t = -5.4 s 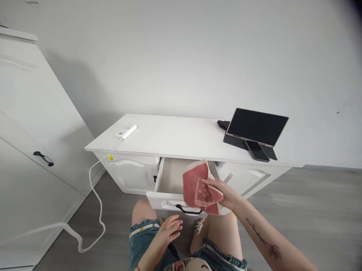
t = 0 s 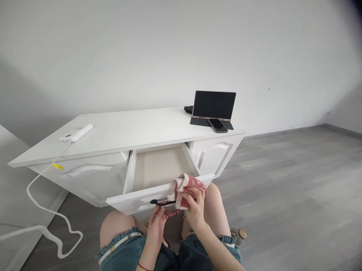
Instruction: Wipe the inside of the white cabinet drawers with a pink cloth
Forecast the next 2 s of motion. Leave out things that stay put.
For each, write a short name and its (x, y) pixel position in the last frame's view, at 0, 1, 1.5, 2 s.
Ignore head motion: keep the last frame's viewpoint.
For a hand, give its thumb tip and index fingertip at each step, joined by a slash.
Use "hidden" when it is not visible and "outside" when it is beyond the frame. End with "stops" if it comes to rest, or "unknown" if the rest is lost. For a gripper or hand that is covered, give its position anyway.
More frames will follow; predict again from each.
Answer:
pink cloth: (186, 190) (178, 207) (145, 221) (148, 206)
left hand: (163, 205)/(166, 206) (162, 202)/(168, 205) (135, 237)/(137, 236) (145, 229)/(145, 227)
right hand: (187, 197)/(180, 195) (180, 201)/(183, 195) (152, 208)/(154, 206) (150, 195)/(146, 199)

